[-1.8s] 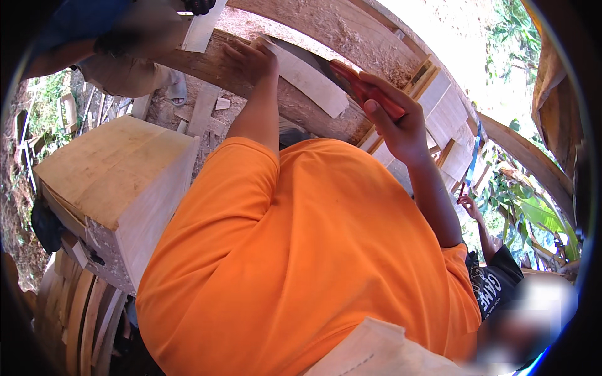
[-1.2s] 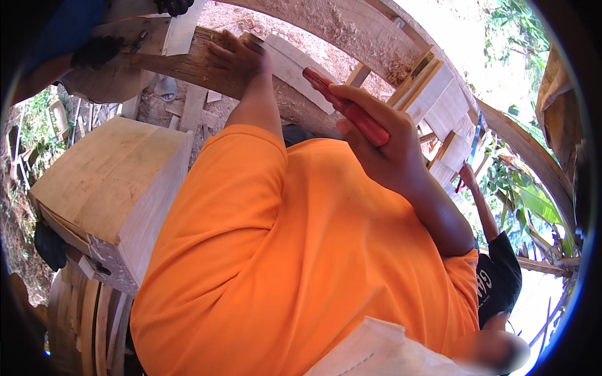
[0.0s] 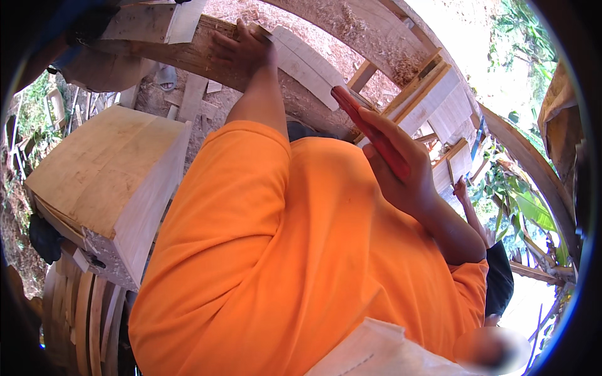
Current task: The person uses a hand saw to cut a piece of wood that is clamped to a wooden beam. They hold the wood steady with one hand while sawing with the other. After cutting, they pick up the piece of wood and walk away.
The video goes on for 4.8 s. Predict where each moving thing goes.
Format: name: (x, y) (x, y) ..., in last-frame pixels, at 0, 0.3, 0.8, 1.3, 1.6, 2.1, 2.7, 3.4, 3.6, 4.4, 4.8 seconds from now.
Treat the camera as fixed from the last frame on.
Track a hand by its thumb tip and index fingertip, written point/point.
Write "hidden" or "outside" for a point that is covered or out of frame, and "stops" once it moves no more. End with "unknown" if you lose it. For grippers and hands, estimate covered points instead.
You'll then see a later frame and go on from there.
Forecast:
hand saw with red handle: (336, 92) (264, 24) (323, 76) (283, 38) (274, 43) (319, 76) (289, 43) (324, 58) (338, 92) (339, 92) (356, 86)
thin pale notched wood piece: (304, 66) (307, 82) (302, 64) (293, 63) (292, 50) (304, 65) (299, 67) (307, 77) (312, 74) (315, 67) (315, 70)
left hand: (255, 29)/(237, 20) (264, 28)/(242, 18) (256, 29)/(236, 19) (259, 29)/(232, 20) (253, 30)/(227, 25) (257, 28)/(230, 21) (262, 28)/(245, 27) (270, 36)/(254, 31) (272, 34)/(257, 28) (270, 29)/(254, 29) (270, 29)/(253, 29)
right hand: (364, 147)/(361, 111) (284, 46)/(279, 27) (346, 118)/(346, 88) (307, 66)/(302, 39) (295, 74)/(294, 47) (349, 122)/(347, 86) (312, 79)/(306, 45) (341, 96)/(338, 66) (351, 126)/(353, 99) (353, 125)/(357, 97) (381, 134)/(381, 96)

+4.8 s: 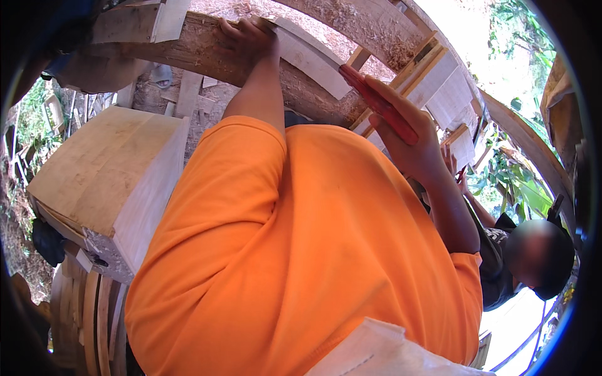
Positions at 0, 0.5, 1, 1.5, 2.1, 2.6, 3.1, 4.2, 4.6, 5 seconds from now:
hand saw with red handle: (343, 70) (297, 31) (335, 75) (343, 75) (336, 82) (356, 86) (290, 38) (305, 47) (294, 38) (301, 49)
thin pale notched wood piece: (307, 58) (310, 61) (310, 53) (309, 56) (306, 52) (311, 59) (293, 53) (302, 54) (299, 53) (296, 50)
left hand: (259, 20)/(241, 21) (263, 19)/(245, 22) (262, 19)/(243, 20) (259, 21)/(246, 23) (257, 17)/(245, 16) (257, 14)/(252, 17) (255, 16)/(250, 19) (257, 14)/(252, 18) (260, 14)/(255, 18) (259, 18)/(249, 16)
right hand: (372, 119)/(370, 80) (326, 53)/(322, 28) (354, 111)/(355, 82) (379, 133)/(373, 91) (357, 136)/(359, 90) (388, 129)/(385, 100) (308, 67)/(302, 39) (330, 85)/(325, 57) (310, 65)/(304, 43) (321, 84)/(322, 58)

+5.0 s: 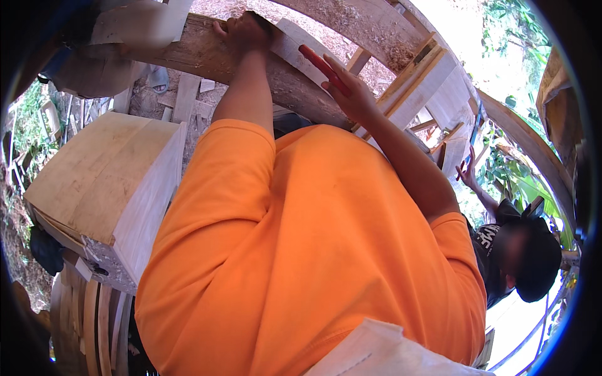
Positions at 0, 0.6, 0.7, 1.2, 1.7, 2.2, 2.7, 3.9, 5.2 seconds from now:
hand saw with red handle: (304, 51) (358, 92) (348, 83) (298, 45) (308, 52) (342, 70) (373, 83) (442, 115) (427, 114)
thin pale notched wood piece: (296, 53) (309, 59) (307, 60) (295, 53) (301, 54) (308, 67) (306, 62) (320, 65) (292, 52)
left hand: (259, 20)/(249, 19) (257, 15)/(252, 20) (257, 17)/(250, 20) (256, 18)/(249, 18) (258, 20)/(250, 19) (261, 15)/(255, 19) (264, 11)/(259, 18) (266, 83)/(262, 61) (278, 74)/(276, 77)
right hand: (324, 86)/(324, 60) (384, 143)/(383, 108) (374, 130)/(372, 94) (317, 78)/(319, 51) (326, 90)/(329, 62) (372, 111)/(373, 84) (400, 124)/(402, 101) (461, 169)/(464, 149) (443, 157)/(443, 142)

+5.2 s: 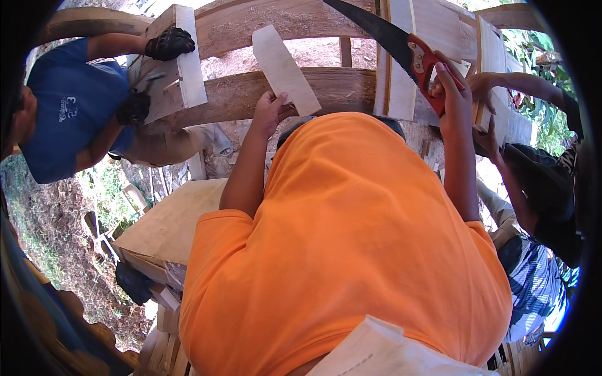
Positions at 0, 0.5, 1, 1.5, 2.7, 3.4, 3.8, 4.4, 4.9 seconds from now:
hand saw with red handle: (395, 42) (378, 46) (365, 49) (328, 37) (328, 64) (332, 48) (350, 62) (352, 97) (352, 97)
thin pale notched wood piece: (284, 71) (297, 71) (299, 70) (300, 64) (289, 93) (282, 94) (282, 93) (278, 81) (348, 206)
left hand: (284, 93)/(285, 96) (273, 67)/(258, 60) (270, 57)/(268, 56) (265, 61)/(263, 58) (247, 77)/(257, 78) (247, 85)/(257, 89) (245, 86)/(251, 84) (269, 68)/(268, 45) (350, 227)/(363, 206)
right hand: (439, 67)/(436, 57) (433, 67)/(430, 55) (428, 76)/(425, 62) (410, 56)/(405, 43) (385, 117)/(374, 115) (359, 100)/(359, 104) (354, 98)/(360, 104) (332, 148)/(341, 141) (330, 206)/(349, 222)

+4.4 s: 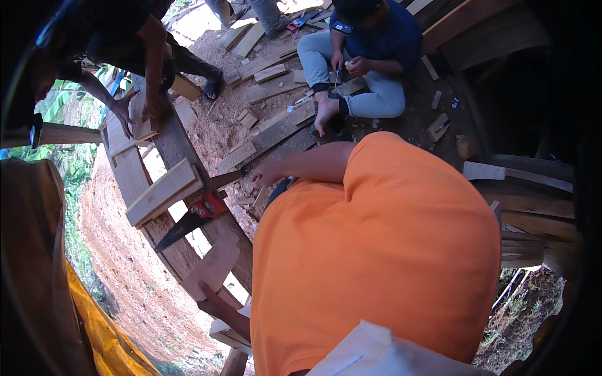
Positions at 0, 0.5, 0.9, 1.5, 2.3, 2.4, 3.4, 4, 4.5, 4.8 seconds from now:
thin pale notched wood piece: (213, 266) (272, 165) (276, 159) (272, 156) (401, 116) (402, 114) (431, 125) (451, 156) (459, 164) (457, 165)
left hand: (199, 280)/(196, 280) (258, 178)/(244, 171) (259, 166)/(248, 156) (260, 156)/(260, 156) (396, 95)/(394, 95) (398, 95)/(396, 97) (443, 113)/(441, 111) (475, 126)/(479, 130) (434, 90)/(431, 89) (460, 100)/(455, 98)
right hand: (255, 190)/(252, 182) (304, 163)/(312, 131) (309, 165)/(320, 137) (356, 193)/(359, 190) (399, 166)/(398, 165) (401, 162)/(400, 161) (441, 148)/(426, 152) (471, 169)/(462, 172) (469, 191)/(459, 191) (461, 194)/(447, 204)

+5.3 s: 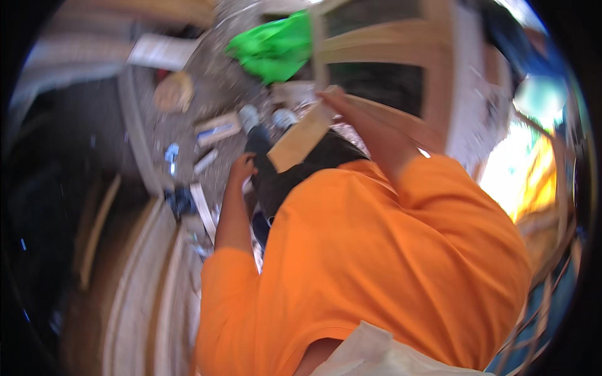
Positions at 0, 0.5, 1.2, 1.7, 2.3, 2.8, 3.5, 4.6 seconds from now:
thin pale notched wood piece: (301, 137) (311, 146) (294, 126) (263, 65) outside outside hidden hidden
chisel with blue handle: (214, 130) (212, 132) (191, 117) (189, 145) outside hidden hidden hidden
left hand: (250, 161)/(253, 154) (217, 134)/(212, 134) (196, 117)/(192, 117) (188, 150)/(189, 149) outside unknown
right hand: (314, 94)/(329, 89) (310, 106)/(325, 105) (304, 86)/(316, 91) (291, 24)/(308, 30) outside outside outside unknown

